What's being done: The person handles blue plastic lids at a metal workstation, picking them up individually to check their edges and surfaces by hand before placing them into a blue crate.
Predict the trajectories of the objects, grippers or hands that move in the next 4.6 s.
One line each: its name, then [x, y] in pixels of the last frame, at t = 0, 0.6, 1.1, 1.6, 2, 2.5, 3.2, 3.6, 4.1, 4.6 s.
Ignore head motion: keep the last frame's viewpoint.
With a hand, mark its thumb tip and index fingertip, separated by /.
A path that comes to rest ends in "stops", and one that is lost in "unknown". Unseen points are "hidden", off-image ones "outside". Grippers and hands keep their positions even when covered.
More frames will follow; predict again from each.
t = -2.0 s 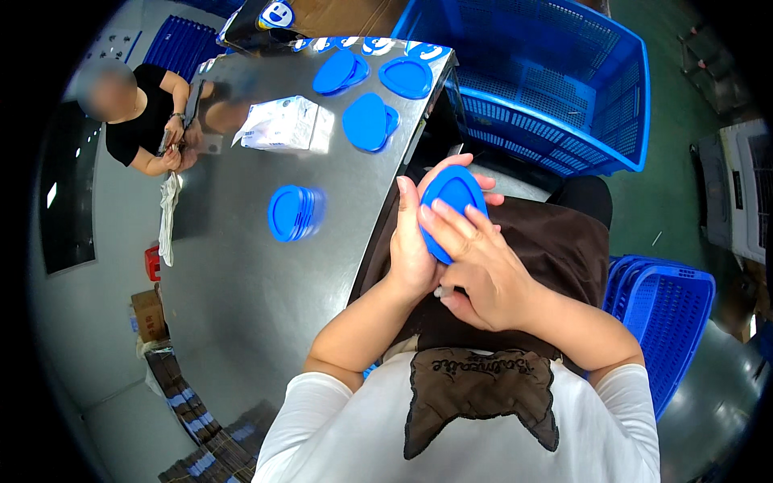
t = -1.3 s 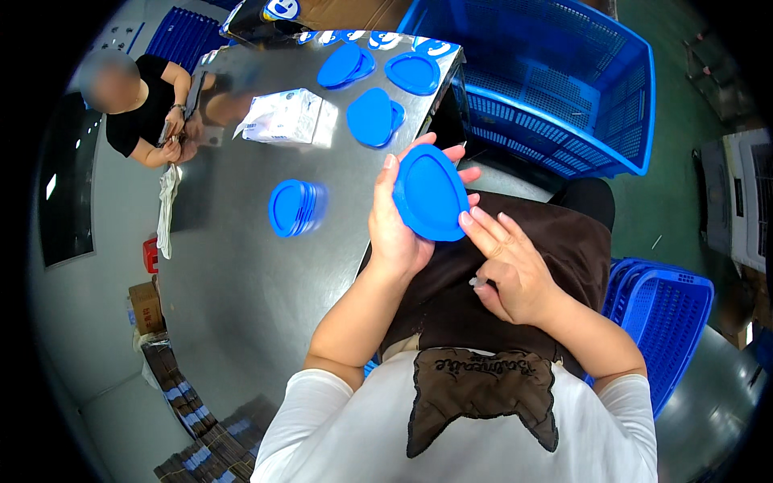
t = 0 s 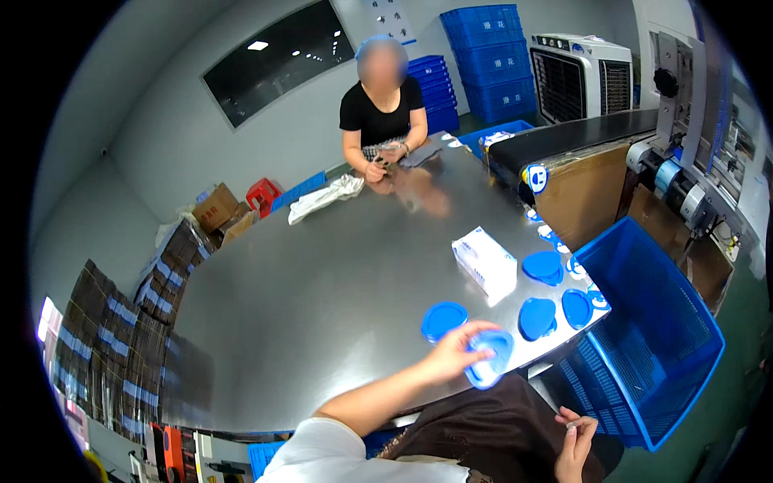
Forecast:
blue plastic lid: [488, 357] [470, 309] [495, 320] [489, 359] [450, 311] stops
blue plastic lid: [576, 308] [576, 308] [576, 308] [576, 308] [576, 308] [576, 308] [576, 308] [576, 308] [597, 318] [592, 414]
small piece of clear tape: [571, 425] [605, 430] [564, 422] [572, 429] [573, 428] [577, 428] [580, 428] [566, 430] hidden hidden
left hand: [493, 354]/[500, 330] [423, 283]/[412, 282] [485, 353]/[499, 329] [488, 382]/[503, 357] [461, 329]/[454, 290] [455, 338]/[448, 289] [446, 338]/[437, 284] [550, 328]/[554, 294] [590, 350]/[605, 302] [580, 442]/[615, 387]
right hand: [571, 427]/[572, 423] [606, 431]/[603, 428] [565, 423]/[565, 421] [574, 427]/[573, 427] [575, 428]/[574, 428] [576, 428]/[576, 427] [579, 428]/[580, 425] [566, 436]/[567, 427] [597, 445]/[597, 428] [591, 421]/[592, 415]

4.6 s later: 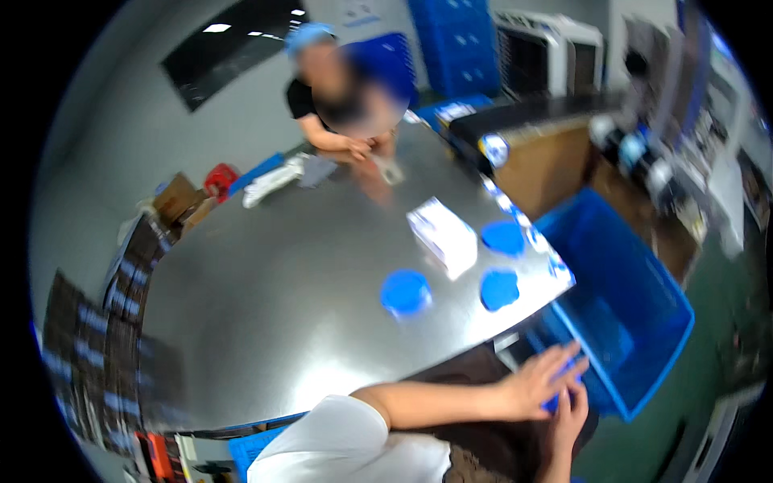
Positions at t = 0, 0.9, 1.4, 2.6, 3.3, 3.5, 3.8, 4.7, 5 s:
blue plastic lid: [559, 384] [533, 386] [527, 368] [523, 397] [519, 400] [526, 399] [526, 395] stops
small piece of clear tape: hidden [550, 377] [564, 397] [574, 379] [584, 382] [550, 396] [579, 393] [538, 399] [554, 404]
left hand: [551, 412]/[580, 356] [537, 397]/[559, 347] [526, 380]/[549, 328] [519, 403]/[549, 366] [514, 407]/[547, 368] [517, 407]/[554, 365] [514, 401]/[544, 373] [513, 401]/[540, 374] [510, 396]/[535, 371]
right hand: [560, 391]/[560, 385] [550, 386]/[560, 379] [569, 398]/[571, 386] [574, 384]/[580, 381] [574, 389]/[579, 384] [551, 402]/[557, 396] [574, 400]/[581, 396] [541, 405]/[549, 401] [555, 409]/[564, 403]

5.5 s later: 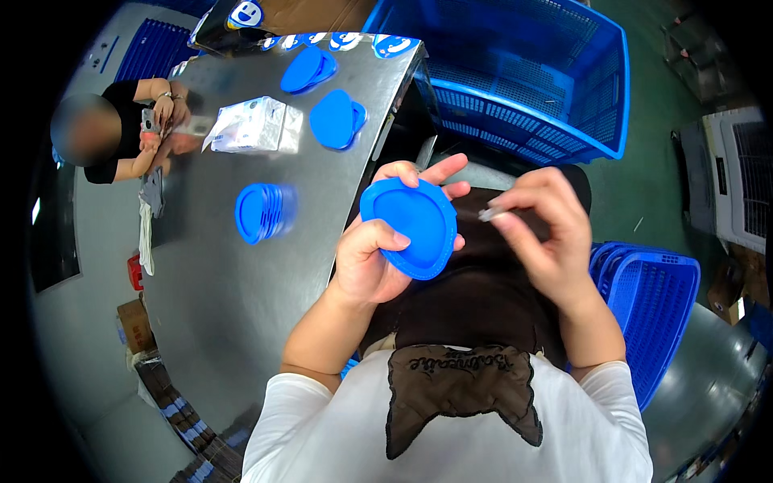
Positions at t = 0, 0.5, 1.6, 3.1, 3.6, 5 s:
blue plastic lid: [408, 227] [403, 224] [393, 219] [400, 207] [387, 206] [393, 203]
small piece of clear tape: [488, 214] [465, 232] [437, 245] [420, 256] [514, 211] [457, 235]
left hand: [402, 240]/[414, 176] [391, 232]/[402, 176] [380, 223]/[394, 169] [391, 204]/[400, 157] [386, 206]/[398, 158] [382, 195]/[399, 150]
right hand: [501, 217]/[507, 203] [477, 236]/[486, 224] [457, 244]/[464, 230] [441, 261]/[435, 248] [495, 232]/[497, 224] [462, 244]/[467, 231]

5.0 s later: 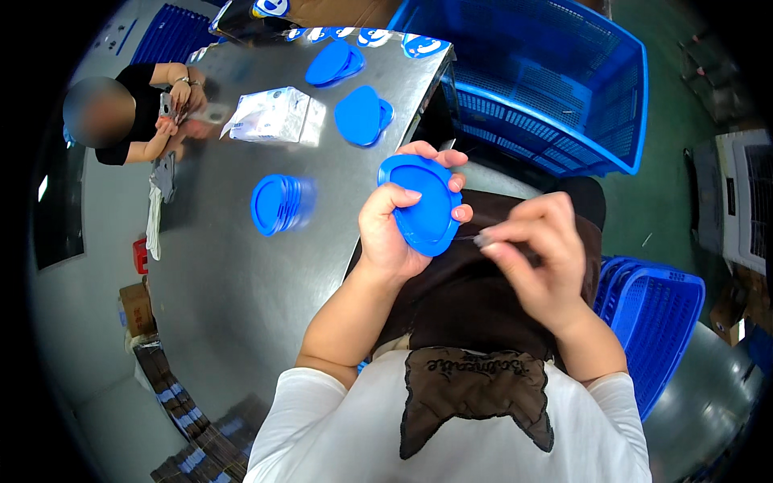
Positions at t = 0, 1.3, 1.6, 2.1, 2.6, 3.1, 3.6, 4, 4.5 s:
blue plastic lid: [420, 204] [462, 229] [470, 249] [455, 247] [462, 277] [460, 281] [460, 277] [457, 287] [461, 252]
small piece of clear tape: [482, 240] [455, 249] [480, 241] [495, 248] [483, 239] [479, 244] [484, 245] [525, 231] [568, 217]
left hand: [411, 195]/[429, 151] [478, 296]/[460, 164] [468, 308]/[487, 188] [450, 297]/[475, 193] [441, 275]/[501, 238] [436, 284]/[505, 235] [441, 278]/[507, 254] [443, 281]/[505, 238] [429, 259]/[493, 193]
right hand: [485, 249]/[493, 237] [465, 256]/[469, 243] [492, 244]/[501, 228] [489, 265]/[490, 251] [495, 244]/[495, 230] [494, 250]/[494, 236] [495, 255]/[493, 237] [478, 273]/[467, 251] [566, 223]/[568, 207]

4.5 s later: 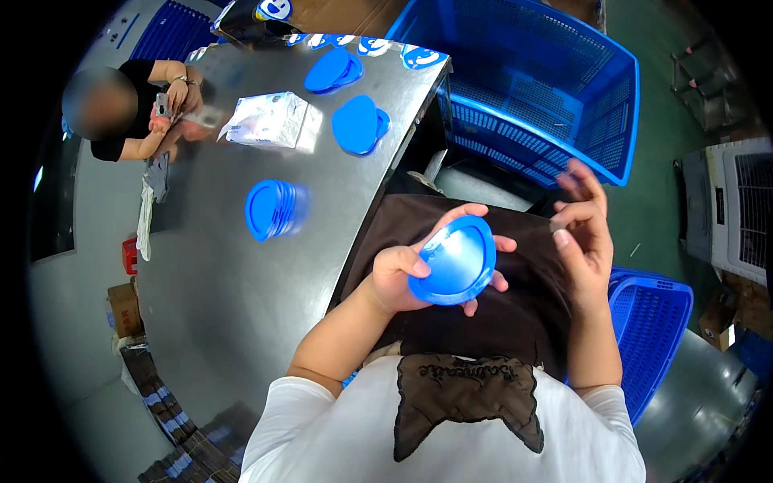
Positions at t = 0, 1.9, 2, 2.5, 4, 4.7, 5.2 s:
blue plastic lid: [453, 261] [433, 224] [435, 222] [437, 221] [441, 233] [449, 234] [447, 228]
small piece of clear tape: [557, 227] [475, 249] [468, 253] [425, 274] [482, 218] [469, 214] [467, 207]
left hand: [423, 267]/[484, 204] [413, 206]/[446, 165] [412, 206]/[445, 165] [413, 200]/[445, 159] [418, 232]/[444, 169] [441, 240]/[454, 173] [437, 232]/[445, 165]
right hand: [555, 233]/[557, 217] [466, 269]/[470, 254] [469, 268]/[474, 253] [435, 280]/[434, 266] [492, 230]/[494, 215] [474, 225]/[483, 214] [473, 215]/[478, 206]

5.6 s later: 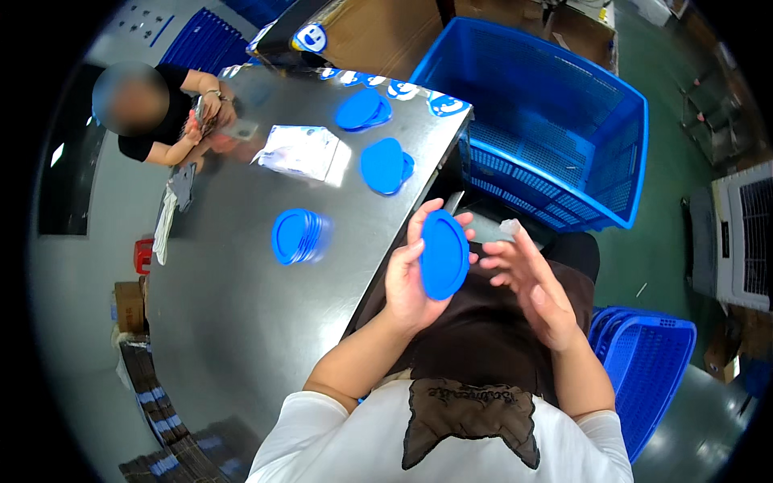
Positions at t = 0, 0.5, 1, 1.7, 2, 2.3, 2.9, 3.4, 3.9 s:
blue plastic lid: [443, 255] [437, 280] [285, 230] [283, 232] hidden hidden hidden hidden hidden
blue plastic lid: [382, 165] [382, 165] [382, 165] [382, 165] [370, 165] [398, 185] [493, 257] [495, 261] [491, 263]
small piece of clear tape: [508, 226] [475, 263] [486, 240] [483, 249] [472, 236] [462, 209] [475, 215] [488, 222] [481, 222]
left hand: [417, 240]/[437, 199] [459, 292]/[452, 277] [312, 242]/[265, 210] [371, 216]/[341, 172] [384, 178]/[369, 139] [437, 222]/[428, 173] [484, 301]/[500, 230] [480, 300]/[509, 244] [475, 311]/[487, 237]
right hand: [537, 291]/[509, 225] [469, 285]/[469, 261] [485, 270]/[488, 234] [486, 270]/[487, 244] [481, 265]/[481, 236] [440, 250]/[462, 203] [489, 278]/[471, 205] [484, 274]/[472, 207] [478, 286]/[466, 210]

